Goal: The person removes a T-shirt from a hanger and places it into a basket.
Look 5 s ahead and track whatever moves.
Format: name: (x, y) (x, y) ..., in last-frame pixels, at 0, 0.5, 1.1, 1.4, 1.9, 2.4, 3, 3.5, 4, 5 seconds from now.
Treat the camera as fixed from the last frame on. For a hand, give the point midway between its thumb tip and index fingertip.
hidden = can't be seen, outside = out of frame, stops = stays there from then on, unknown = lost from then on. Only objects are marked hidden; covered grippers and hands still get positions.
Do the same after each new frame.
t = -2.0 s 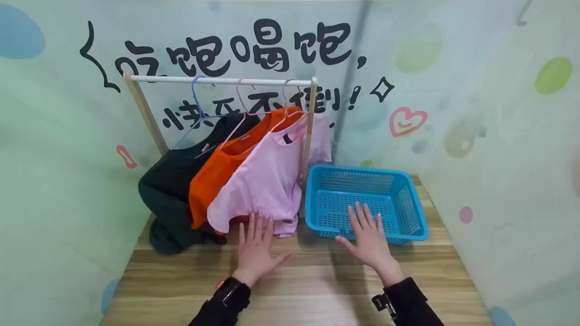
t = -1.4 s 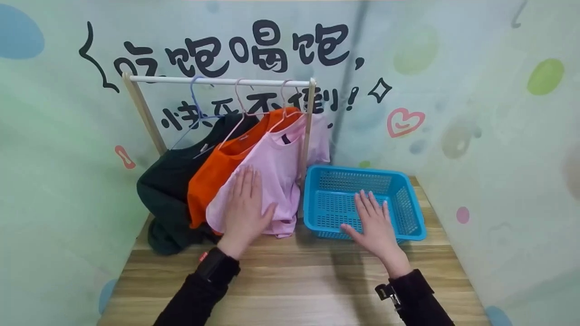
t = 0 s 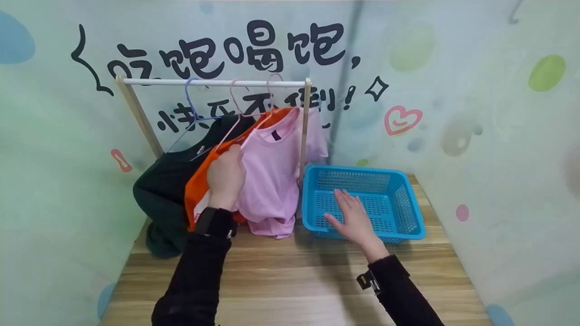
pink T-shirt: (270, 174) (258, 180) (251, 191) (245, 198) (241, 201) (261, 196) (269, 205) (284, 212) (283, 207) (281, 200)
pink clothes hanger: (272, 116) (259, 128) (240, 154) (229, 163) (223, 169) (239, 157) (264, 163) (293, 175) (318, 171) (327, 162)
left hand: (239, 147) (218, 157) (200, 185) (188, 193) (175, 196) (187, 182) (210, 182) (241, 186) (227, 185) (207, 174)
right hand: (328, 196) (327, 194) (333, 199) (331, 198) (327, 183) (332, 155) (315, 158) (299, 165) (327, 161) (336, 157)

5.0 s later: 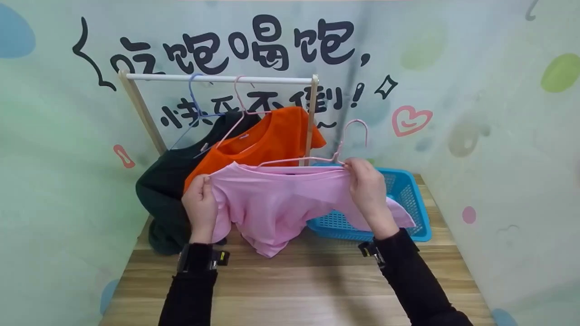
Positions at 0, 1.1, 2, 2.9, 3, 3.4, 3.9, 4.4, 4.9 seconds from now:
pink T-shirt: (285, 201) (284, 206) (283, 206) (294, 210) (295, 211) (294, 212) (298, 211) (300, 214) (316, 216)
pink clothes hanger: (333, 163) (325, 170) (337, 168) (314, 176) (314, 177) (313, 179) (307, 177) (297, 186) (261, 182)
left hand: (210, 173) (225, 174) (216, 178) (249, 183) (255, 186) (257, 191) (249, 191) (236, 195) (198, 199)
right hand: (343, 158) (329, 164) (340, 154) (317, 160) (316, 161) (317, 163) (329, 168) (356, 169) (375, 177)

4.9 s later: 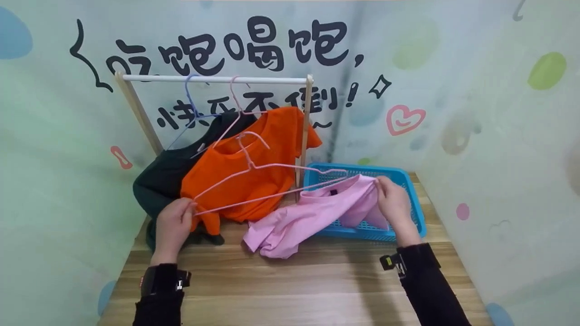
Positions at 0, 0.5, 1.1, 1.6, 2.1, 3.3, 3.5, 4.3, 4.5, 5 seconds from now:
pink T-shirt: (313, 214) (297, 226) (295, 226) (295, 226) (295, 226) (295, 226) (296, 226) (314, 203) (328, 188) (372, 184)
pink clothes hanger: (258, 181) (243, 161) (217, 145) (245, 126) (271, 122) (278, 135) stops
left hand: (195, 199) (187, 197) (164, 190) (198, 161) (224, 151) (230, 182) (237, 194) (235, 209) (233, 211) (230, 214)
right hand: (371, 174) (346, 213) (345, 211) (333, 200) (314, 207) (282, 228) (290, 221) (323, 178) (350, 157) (394, 155)

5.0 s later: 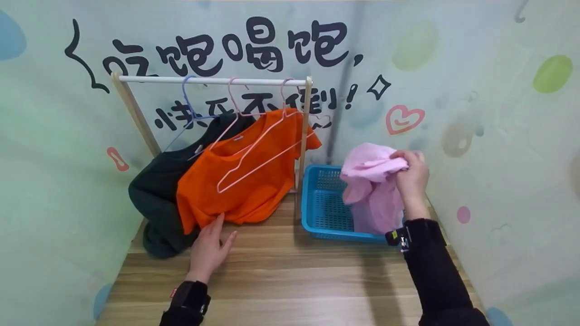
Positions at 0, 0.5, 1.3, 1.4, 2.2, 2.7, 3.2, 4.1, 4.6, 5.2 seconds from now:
pink T-shirt: (373, 186) (372, 209) stops
orange T-shirt: (245, 171) (245, 171) (245, 171) (245, 171) (248, 171) (249, 171) (247, 163) (247, 205) (246, 213) (248, 210)
pink clothes hanger: (236, 120) (236, 120) (236, 120) (236, 120) (236, 120) (237, 120) (233, 116) (238, 182) (252, 203) (248, 200)
left hand: (228, 217) (223, 213) (196, 167) (197, 163) (206, 150) (208, 154) (199, 152) (200, 210) (205, 223) (195, 218)
right hand: (394, 156) (380, 191) (370, 194) (367, 194) (341, 209) (333, 212) (331, 213) (329, 216) (324, 215) (315, 203)

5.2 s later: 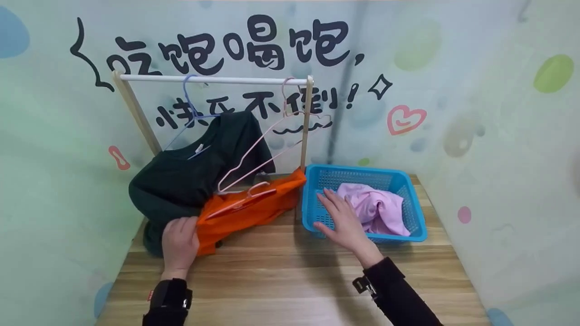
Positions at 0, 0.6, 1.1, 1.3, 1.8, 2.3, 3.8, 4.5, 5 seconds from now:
orange T-shirt: (248, 208) (258, 204) (263, 207) (263, 207) (261, 206) (259, 213) (253, 222) (257, 223) (263, 221)
pink clothes hanger: (248, 198) (274, 194) (283, 203) (285, 204) (293, 197) (289, 197) (276, 202) (260, 202) (242, 189)
left hand: (194, 216) (215, 203) (229, 205) (231, 205) (207, 197) (208, 199) (211, 206) (193, 211) (175, 211)
right hand: (315, 202) (301, 176) (286, 186) (289, 191) (306, 181) (313, 181) (299, 193) (322, 187) (325, 189)

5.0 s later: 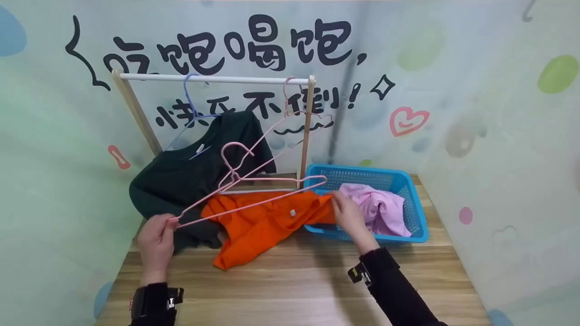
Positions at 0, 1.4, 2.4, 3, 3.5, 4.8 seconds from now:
orange T-shirt: (265, 223) (263, 223) (263, 223) (263, 223) (266, 223) (331, 173)
pink clothes hanger: (243, 190) (207, 137) (248, 130) stops
left hand: (175, 214) (158, 183) (201, 163) (209, 196) (223, 211) (229, 225)
right hand: (327, 191) (323, 205) (291, 213) (290, 215) (298, 210) (389, 137)

